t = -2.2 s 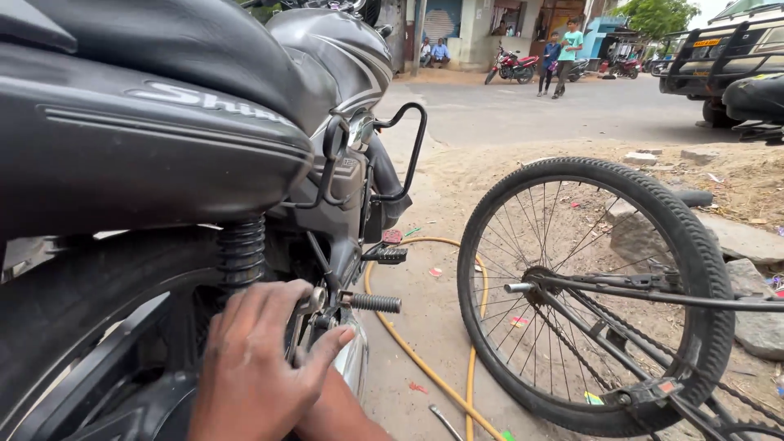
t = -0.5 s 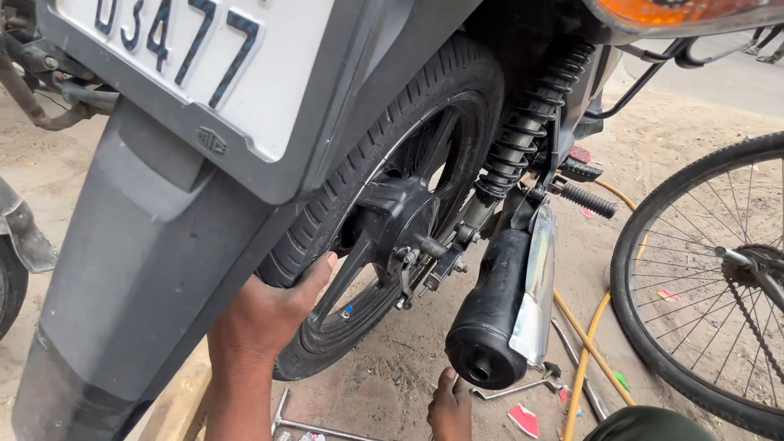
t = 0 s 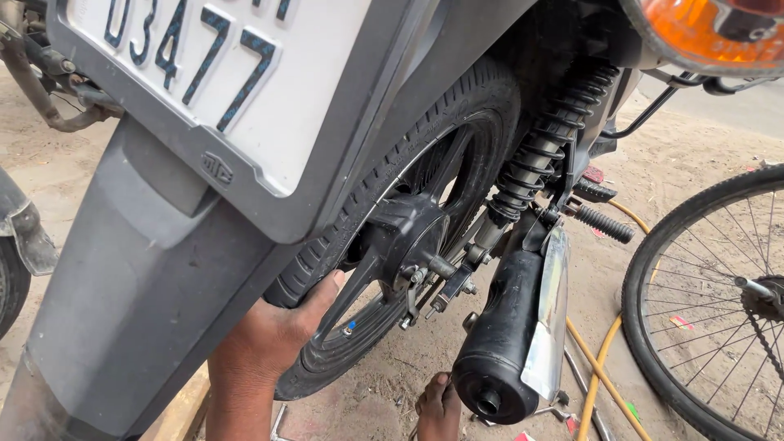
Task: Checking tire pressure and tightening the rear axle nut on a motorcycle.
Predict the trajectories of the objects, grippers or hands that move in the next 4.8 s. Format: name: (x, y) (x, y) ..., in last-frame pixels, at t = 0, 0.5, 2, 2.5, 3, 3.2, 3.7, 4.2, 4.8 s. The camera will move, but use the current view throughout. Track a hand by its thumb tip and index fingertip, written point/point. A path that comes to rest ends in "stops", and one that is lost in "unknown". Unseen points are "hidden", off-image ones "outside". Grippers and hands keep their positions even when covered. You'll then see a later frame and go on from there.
L-shaped metal socket wrench: hidden hidden (479, 325) (484, 339) (481, 328) (484, 318) (506, 376) (481, 360) (487, 305)
left hand: (336, 279)/(310, 268) (343, 276)/(317, 259) (349, 299)/(302, 270) (358, 290)/(335, 268) (362, 284)/(342, 269) (364, 274)/(338, 258) (378, 342)/(326, 320) (368, 300)/(342, 261) (378, 256)/(353, 252)

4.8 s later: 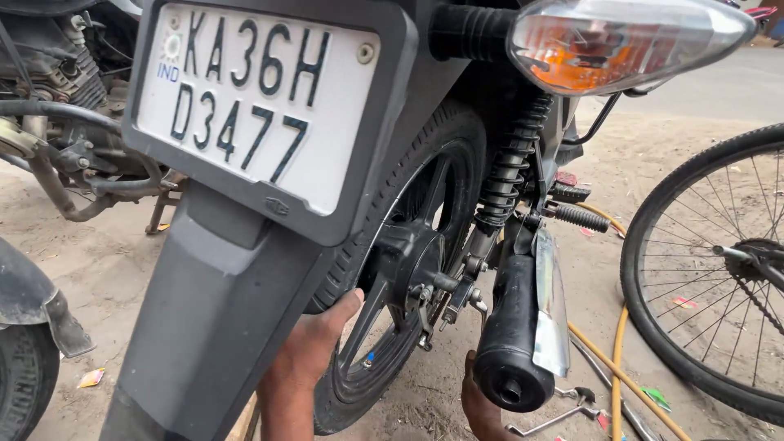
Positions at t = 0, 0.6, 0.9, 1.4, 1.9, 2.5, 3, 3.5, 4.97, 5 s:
L-shaped metal socket wrench: (483, 322) (480, 327) (482, 328) (480, 332) (483, 334) (482, 336) (481, 338) (483, 335) (466, 329) (460, 331)
left hand: (358, 294)/(338, 295) (351, 293)/(328, 296) (345, 297)/(327, 288) (349, 300)/(335, 285) (351, 304)/(341, 295) (347, 306)/(340, 295) (345, 306)/(338, 295) (349, 307)/(341, 293) (333, 305)/(321, 290) (334, 305)/(322, 290)
right hand: (461, 360)/(471, 354) (469, 357)/(474, 354) (476, 354)/(461, 383) (471, 355)/(458, 390) (478, 357)/(460, 390) (476, 359)/(458, 394) (476, 362)/(458, 399) (477, 360)/(459, 391) (471, 357)/(465, 401) (470, 355)/(464, 398)

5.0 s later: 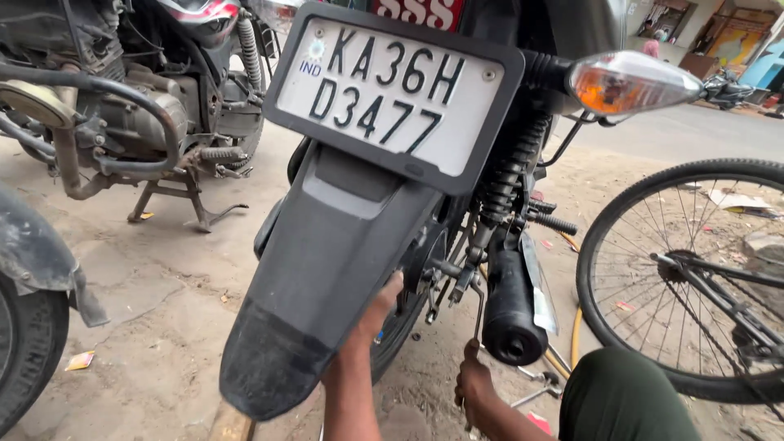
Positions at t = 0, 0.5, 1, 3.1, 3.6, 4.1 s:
L-shaped metal socket wrench: (478, 321) (509, 311) hidden hidden hidden hidden
left hand: (411, 273)/(397, 264) (438, 281)/(411, 276) (495, 285)/(499, 265) (451, 308)/(463, 283) stops
right hand: (486, 341)/(481, 377) (491, 358)/(488, 376) outside unknown

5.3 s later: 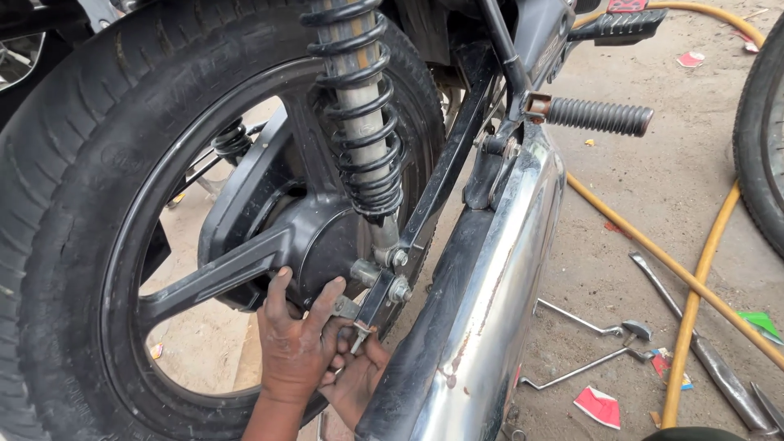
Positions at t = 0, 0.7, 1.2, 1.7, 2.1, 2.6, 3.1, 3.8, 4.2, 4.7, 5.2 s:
left hand: (340, 319)/(339, 286) (335, 317)/(337, 283) (338, 320)/(337, 288) (322, 343)/(329, 275) (332, 332)/(358, 254) (332, 315)/(339, 298) (332, 317)/(338, 296) (337, 318)/(336, 298) stops

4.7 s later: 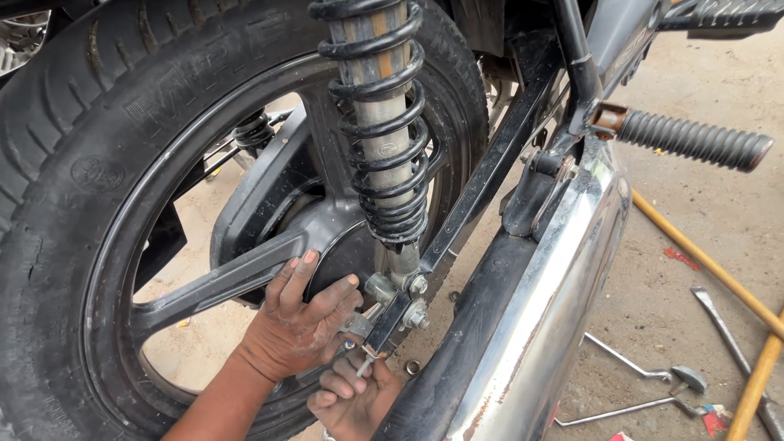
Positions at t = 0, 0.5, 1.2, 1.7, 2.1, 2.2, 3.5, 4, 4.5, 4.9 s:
right hand: (377, 352)/(355, 351) (377, 355)/(347, 340) (379, 357)/(345, 338) (376, 350)/(347, 337) (382, 355)/(354, 345) (380, 357)/(351, 337) (385, 354)/(354, 337) (381, 350)/(368, 355) (383, 353)/(364, 349) (384, 353)/(366, 349)

